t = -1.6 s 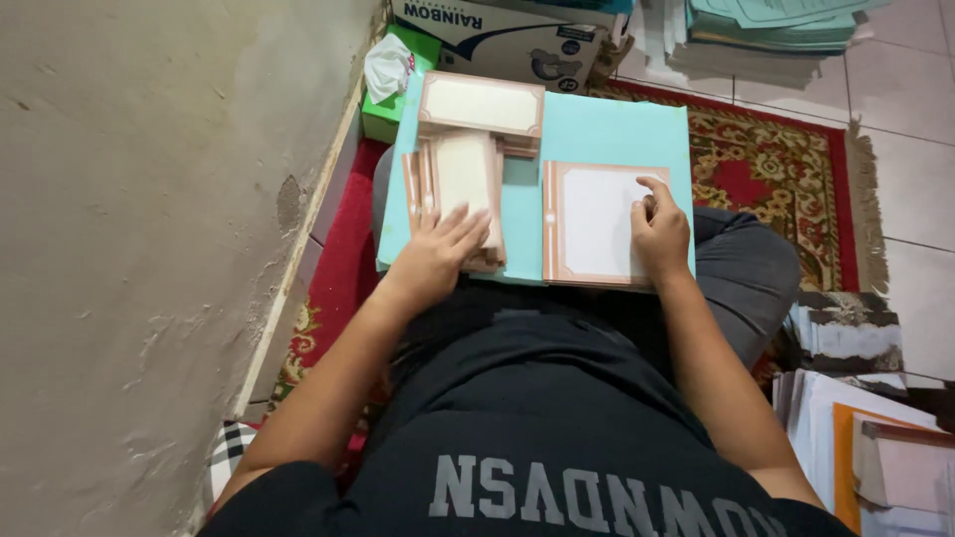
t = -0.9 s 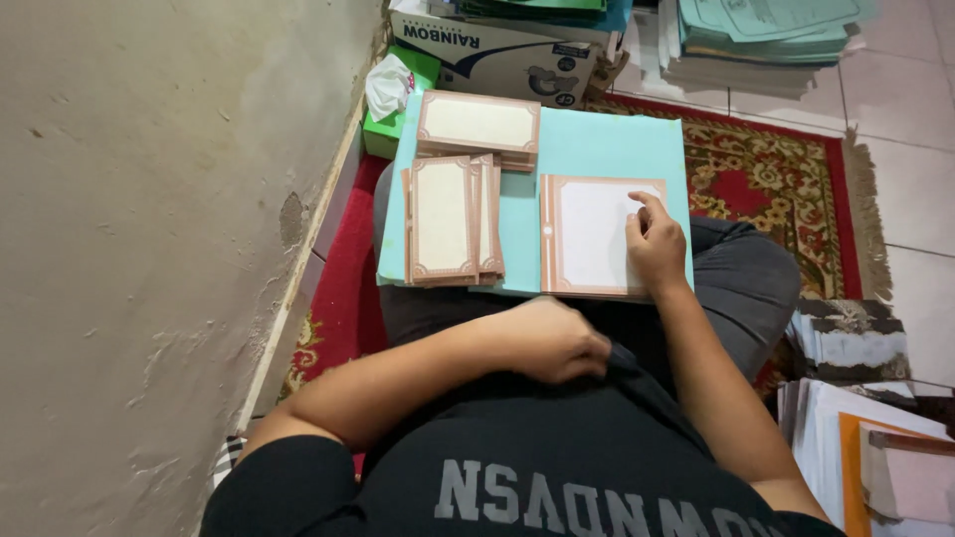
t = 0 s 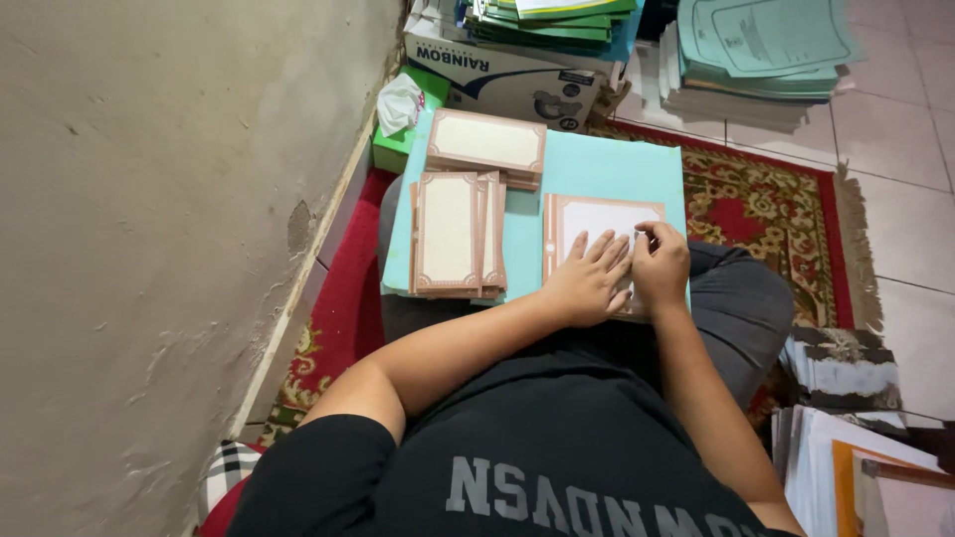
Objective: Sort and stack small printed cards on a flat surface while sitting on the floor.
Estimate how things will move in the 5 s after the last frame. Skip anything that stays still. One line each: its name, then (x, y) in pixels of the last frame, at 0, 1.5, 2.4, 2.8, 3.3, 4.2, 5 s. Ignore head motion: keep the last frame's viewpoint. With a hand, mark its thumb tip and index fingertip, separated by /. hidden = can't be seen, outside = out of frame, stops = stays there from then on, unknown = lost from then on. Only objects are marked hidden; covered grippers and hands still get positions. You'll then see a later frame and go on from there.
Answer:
brown-bordered folding card: (604, 251) (604, 251) (603, 252) (602, 252) (608, 253) (582, 248) (577, 255)
left hand: (627, 295)/(633, 254) (628, 266)/(618, 244) (631, 257)/(618, 244) (606, 260)/(596, 267) (612, 292)/(613, 247) (608, 262)/(628, 232) (595, 250)/(593, 212)
right hand: (645, 235)/(636, 228) (644, 265)/(644, 247) (635, 263)/(636, 266) (701, 252)/(696, 243) (649, 279)/(648, 262) (598, 303)/(583, 274) (612, 273)/(605, 233)

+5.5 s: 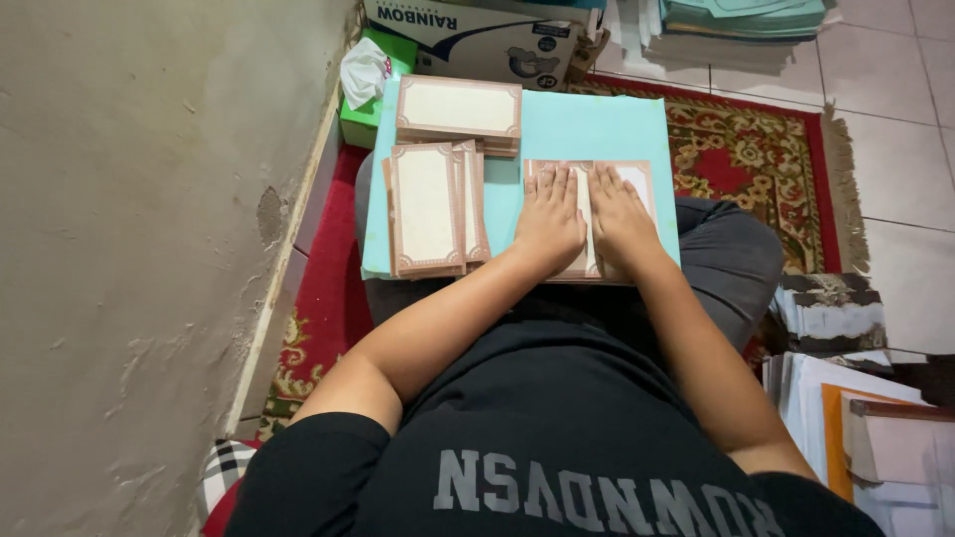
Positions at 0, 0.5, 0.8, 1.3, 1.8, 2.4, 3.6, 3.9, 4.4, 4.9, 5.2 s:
brown-bordered folding card: (561, 219) (561, 218) (561, 219) (558, 219) (561, 219) (561, 219) (551, 180) (439, 196) (448, 197) stops
left hand: (580, 215)/(572, 175) (578, 216)/(572, 175) (583, 214)/(581, 174) (589, 195)/(590, 162) (588, 193)/(587, 161) (588, 197)/(582, 160) (554, 235)/(592, 207) (462, 253)/(482, 219) (588, 238)/(602, 211) (601, 252)/(601, 210) (600, 253)/(602, 213)
right hand: (597, 217)/(589, 174) (593, 205)/(580, 168) (599, 249)/(588, 209) (601, 234)/(592, 193) (604, 255)/(595, 208) (596, 210)/(592, 171) (638, 217)/(629, 211) (630, 220)/(625, 215) (619, 219)/(618, 215) (632, 238)/(657, 231) (642, 230)/(659, 214)

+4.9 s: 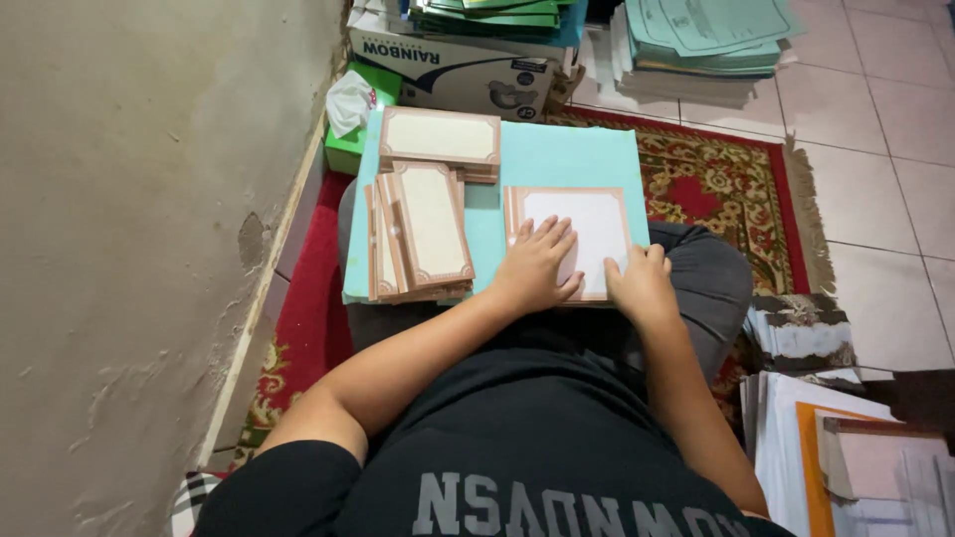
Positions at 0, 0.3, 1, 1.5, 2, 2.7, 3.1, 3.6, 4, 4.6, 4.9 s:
brown-bordered folding card: (569, 245) (571, 241) (557, 241) (558, 241) (556, 242) (564, 236) (547, 243) (542, 246) stops
left hand: (579, 276)/(577, 235) (578, 277)/(578, 238) (583, 239)/(578, 238) (589, 243)/(578, 239) (576, 240)/(572, 234) (578, 294)/(572, 230) (541, 231)/(555, 198) (567, 240)/(576, 213) (558, 232)/(545, 195) (558, 230)/(537, 190) (556, 231)/(538, 190)
right hand: (608, 262)/(632, 255) (617, 254)/(632, 239) (584, 250)/(587, 233) (590, 247)/(596, 237) (622, 243)/(622, 231) (598, 268)/(587, 236) (560, 291)/(562, 255) (584, 271)/(569, 239) (580, 275)/(570, 236) (578, 267)/(568, 228) (571, 226)/(565, 191)

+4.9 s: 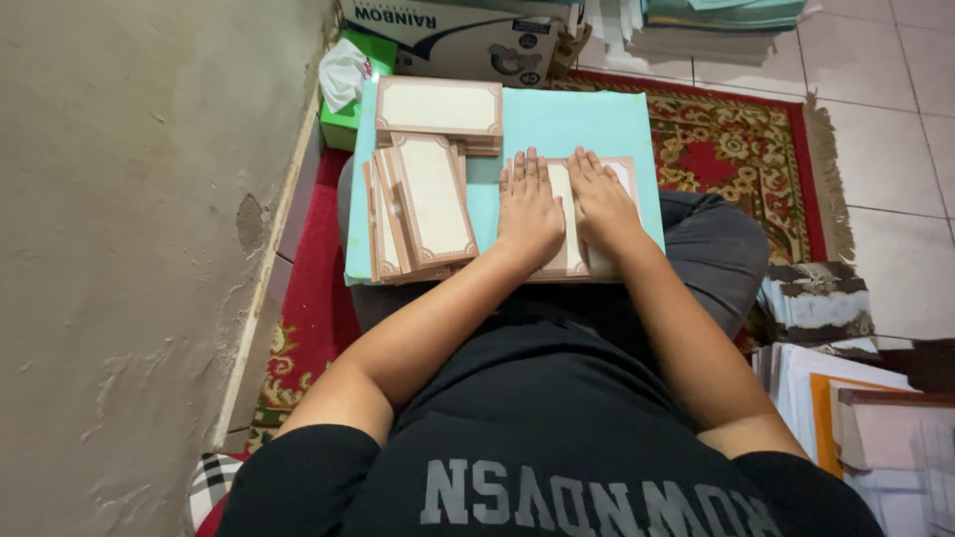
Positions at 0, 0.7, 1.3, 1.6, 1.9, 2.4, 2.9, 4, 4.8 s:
brown-bordered folding card: (545, 218) (545, 219) (549, 213) (528, 197) (542, 174) (431, 199) stops
brown-bordered folding card: hidden hidden hidden (582, 214) (582, 214) (582, 214) (582, 214) (585, 210) (559, 199)
left hand: (561, 202)/(542, 160) (560, 202)/(542, 161) (586, 285)/(599, 236) (568, 263)/(585, 241) (556, 276)/(577, 267) (497, 276)/(519, 256) (632, 221)/(666, 210) (590, 270)/(588, 216) (587, 242)/(612, 204)
right hand: (577, 196)/(570, 160) (577, 200)/(574, 161) (628, 224)/(617, 197) (621, 218)/(622, 195) (618, 218)/(620, 198) (616, 222)/(623, 201) (633, 232)/(642, 175) (660, 211)/(621, 207) (548, 269)/(549, 234)

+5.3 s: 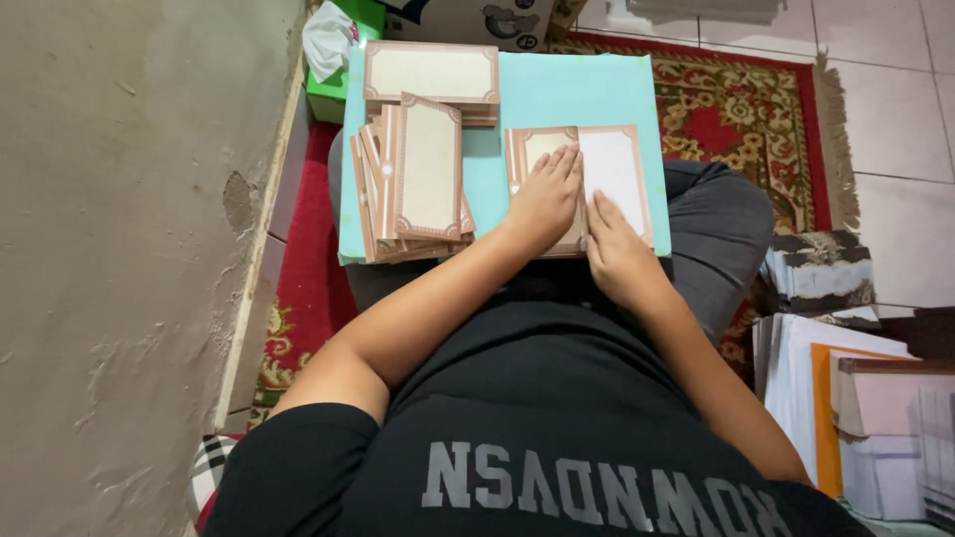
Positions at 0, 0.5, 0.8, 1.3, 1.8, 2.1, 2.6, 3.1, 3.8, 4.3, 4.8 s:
brown-bordered folding card: (546, 191) (545, 189) (545, 192) (544, 191) (543, 180) (546, 191) (543, 193) (544, 195) (530, 168) (407, 175) hidden
loose stack of folded cards: (413, 186) (413, 186) (413, 186) (413, 186) (413, 186) (413, 186) (413, 186) (413, 186) (413, 186) (404, 186) (388, 180)
left hand: (573, 189)/(582, 156) (575, 184)/(579, 147) (572, 180)/(574, 142) (568, 181)/(571, 142) (645, 230)/(658, 177) (555, 191)/(556, 148) (560, 193)/(561, 151) (572, 144)/(565, 107) (571, 258)/(579, 237) (357, 172)/(342, 181) (373, 181)/(339, 158)
right hand: (587, 235)/(587, 199) (580, 205)/(574, 167) (582, 206)/(574, 165) (584, 184)/(577, 142) (666, 254)/(678, 206) (589, 229)/(584, 183) (571, 220)/(572, 176) (589, 286)/(583, 252) (572, 195)/(566, 184) (427, 219)/(440, 156) (418, 193)/(417, 188)

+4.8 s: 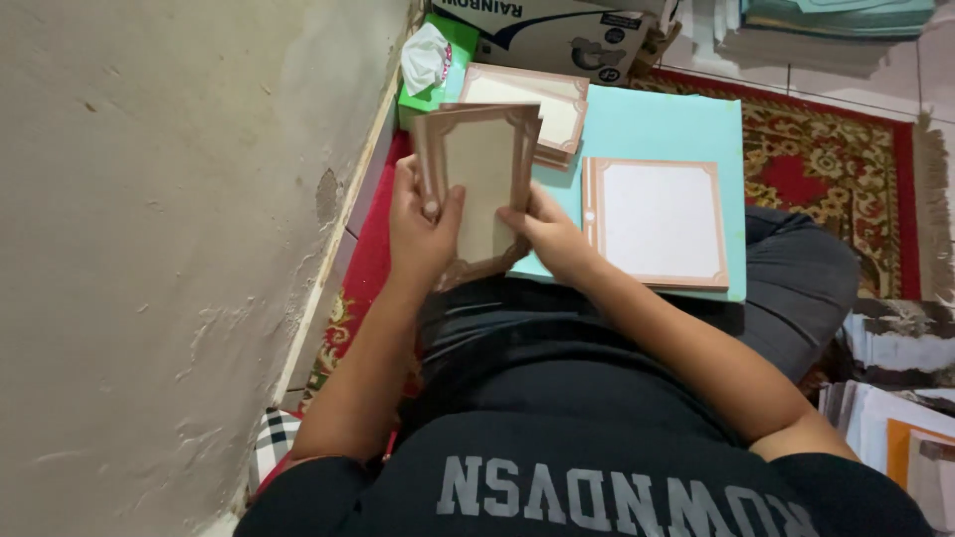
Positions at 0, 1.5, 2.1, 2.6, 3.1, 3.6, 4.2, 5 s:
loose stack of folded cards: (477, 191) (515, 191) (517, 142) (519, 102) (510, 115) (509, 196) (502, 199) (496, 198)
neat stack of folded cards: (530, 107) (530, 107) (530, 107) (530, 107) (508, 127) (506, 176) (502, 184) (495, 183)
left hand: (467, 190)/(439, 165) (465, 216)/(460, 186) (472, 134)/(446, 100) (485, 95)/(457, 61) (474, 103)/(449, 70) (461, 218)/(439, 157) (467, 218)/(452, 168) (463, 212)/(455, 167)
right hand: (500, 206)/(500, 201) (588, 223)/(613, 134) (585, 158)/(575, 128) (569, 103)/(609, 92) (549, 114)/(556, 92) (561, 221)/(577, 161) (515, 234)/(536, 140) (494, 198)/(487, 181)

